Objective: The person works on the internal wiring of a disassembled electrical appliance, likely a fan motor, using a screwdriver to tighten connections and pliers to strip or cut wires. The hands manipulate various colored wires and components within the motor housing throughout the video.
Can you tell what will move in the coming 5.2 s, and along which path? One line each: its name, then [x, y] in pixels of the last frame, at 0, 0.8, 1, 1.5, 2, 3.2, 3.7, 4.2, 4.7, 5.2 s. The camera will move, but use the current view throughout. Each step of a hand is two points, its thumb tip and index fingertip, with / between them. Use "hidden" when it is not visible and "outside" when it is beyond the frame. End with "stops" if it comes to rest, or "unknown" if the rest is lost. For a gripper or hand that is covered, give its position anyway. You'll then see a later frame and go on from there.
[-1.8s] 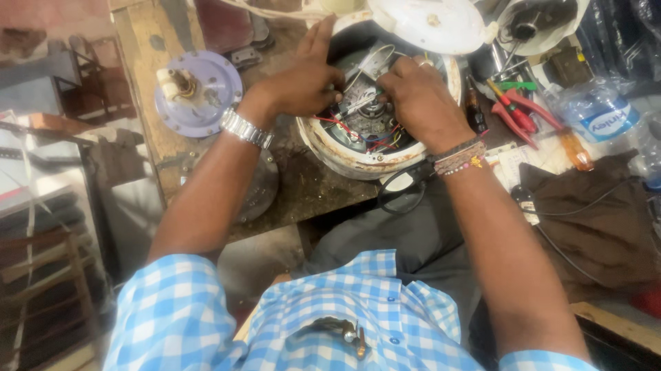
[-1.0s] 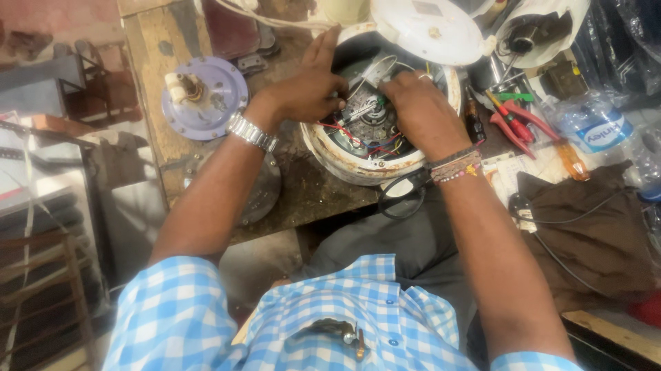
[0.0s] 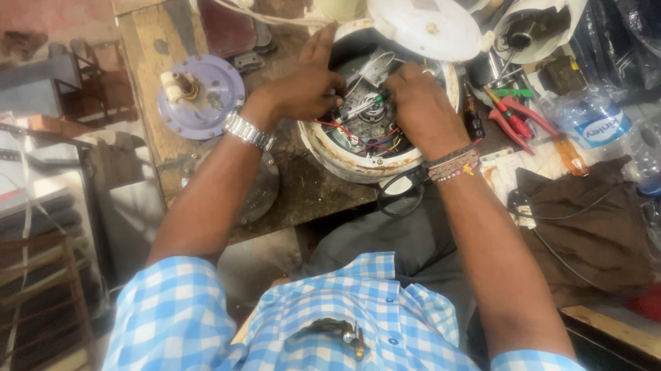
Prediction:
green-handled screwdriver: [382, 97] [379, 97] [378, 97] [380, 96] [384, 98] [381, 95] [383, 97] [385, 95] [388, 89] [390, 82]
left hand: [335, 102]/[343, 97] [337, 103]/[343, 98] [338, 104]/[343, 98] [337, 104]/[343, 97] [336, 102]/[341, 97] [337, 103]/[343, 97] [336, 103]/[343, 96] [334, 102]/[344, 98] [332, 96]/[337, 74] [329, 98]/[339, 91]
right hand: [400, 97]/[388, 90] [400, 96]/[387, 87] [401, 100]/[383, 82] [400, 97]/[386, 86] [404, 102]/[390, 92] [402, 92]/[392, 79] [404, 96]/[392, 90] [403, 95]/[393, 84] [401, 91]/[398, 81] [401, 88]/[405, 75]

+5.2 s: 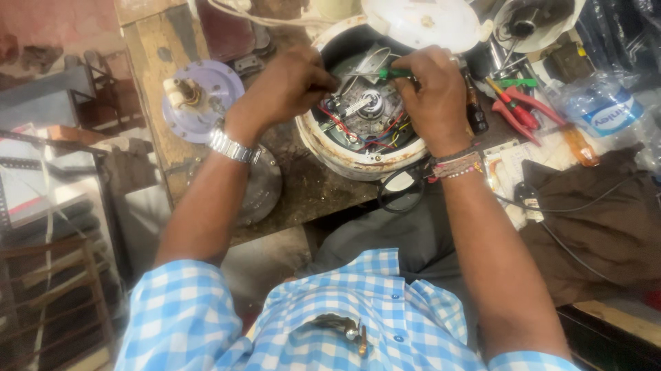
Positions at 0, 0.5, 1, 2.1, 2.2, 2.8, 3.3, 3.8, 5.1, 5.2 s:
green-handled screwdriver: [386, 74] [389, 72] [389, 71] [386, 71] [386, 70] [483, 84] [483, 117] [483, 122] stops
left hand: [325, 93]/[335, 86] [327, 91]/[334, 93] [329, 96]/[337, 94] [329, 91]/[336, 94] [328, 90]/[334, 93] [344, 87]/[356, 84] [363, 110]/[371, 99] [359, 107]/[369, 99] [365, 101]/[370, 88] [366, 100]/[370, 88]
right hand: [396, 79]/[399, 66] [396, 80]/[401, 64] [396, 79]/[402, 64] [395, 78]/[404, 63] [395, 77]/[404, 64] [474, 92]/[489, 86] [496, 124]/[502, 116] [512, 125]/[520, 107] [510, 119]/[521, 124] [526, 126]/[520, 137]

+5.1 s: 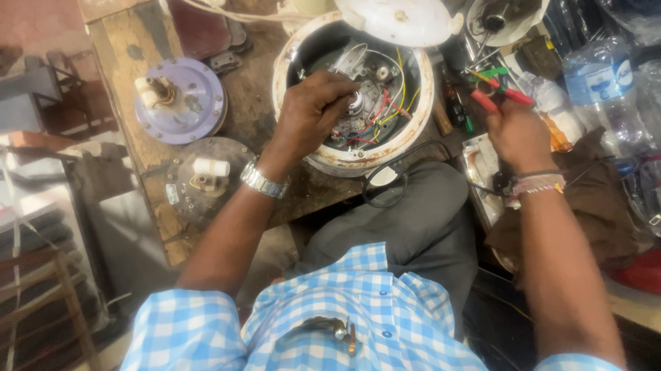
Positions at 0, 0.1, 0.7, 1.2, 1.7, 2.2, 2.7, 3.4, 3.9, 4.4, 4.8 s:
red-handled pliers: [494, 98] [493, 104] [389, 188] [414, 129] [411, 120] [414, 118] [444, 110] [539, 132] [531, 143] stops
left hand: [350, 100]/[354, 86] [351, 99]/[354, 87] [351, 99]/[354, 86] [353, 100]/[358, 87] [348, 100]/[358, 86] [351, 104]/[357, 90] [354, 101]/[357, 89] [333, 98]/[347, 84] [319, 94]/[325, 88] [304, 97]/[314, 97] [305, 93]/[314, 98]
right hand: [490, 112]/[501, 117] [506, 120]/[501, 130] [397, 214]/[372, 205] [439, 141]/[431, 126] [437, 127]/[426, 115] [440, 122]/[431, 114] [457, 129]/[456, 110] [532, 166]/[540, 143] [428, 128]/[432, 103] [366, 129]/[364, 121] [368, 126]/[367, 119]

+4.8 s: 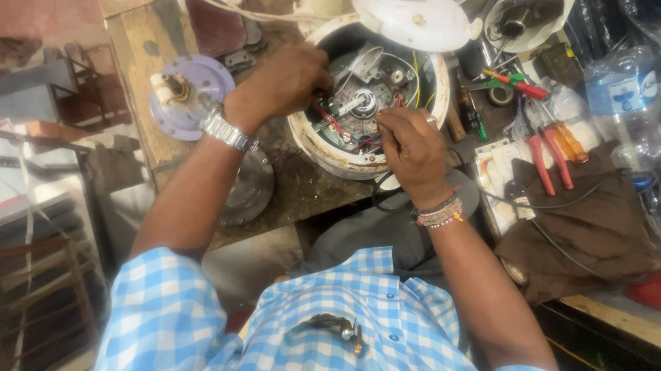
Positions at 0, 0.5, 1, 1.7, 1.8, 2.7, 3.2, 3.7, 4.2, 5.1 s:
green-handled screwdriver: [478, 123] [478, 123] [478, 123] [478, 123] [478, 123] [478, 123] [478, 123] [487, 111] [500, 108] hidden
left hand: [318, 89]/[327, 94] [319, 93]/[331, 94] [319, 89]/[328, 92] [321, 88]/[326, 92] [322, 90]/[327, 94] [363, 49]/[363, 42] [349, 41]/[347, 32] [350, 42]/[348, 35] [351, 43]/[350, 38] [272, 20]/[275, 8]
right hand: [381, 123]/[380, 116] [383, 125]/[382, 115] [385, 125]/[384, 115] [387, 124]/[386, 114] [388, 124]/[387, 114] [420, 115]/[414, 106] [482, 118]/[484, 110] [467, 122]/[486, 116] [489, 121]/[503, 109] [469, 125]/[481, 114]

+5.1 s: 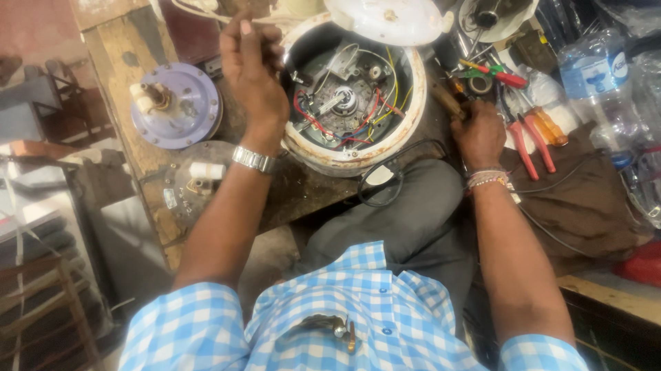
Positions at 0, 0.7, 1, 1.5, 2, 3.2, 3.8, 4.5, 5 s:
left hand: [247, 27]/[251, 15] [246, 27]/[253, 17] [251, 28]/[258, 22] [264, 149]/[262, 144] [253, 101]/[252, 103] [369, 85]/[379, 76] [359, 68]/[360, 59] [358, 67]/[360, 60] [374, 64]/[375, 55]
right hand: [454, 119]/[465, 108] [442, 116]/[448, 115] [445, 120]/[449, 120] [442, 122]/[447, 122] [438, 122]/[442, 122] [442, 121]/[446, 119] [385, 91]/[385, 77] [383, 76]/[383, 67] [390, 62]/[396, 52]

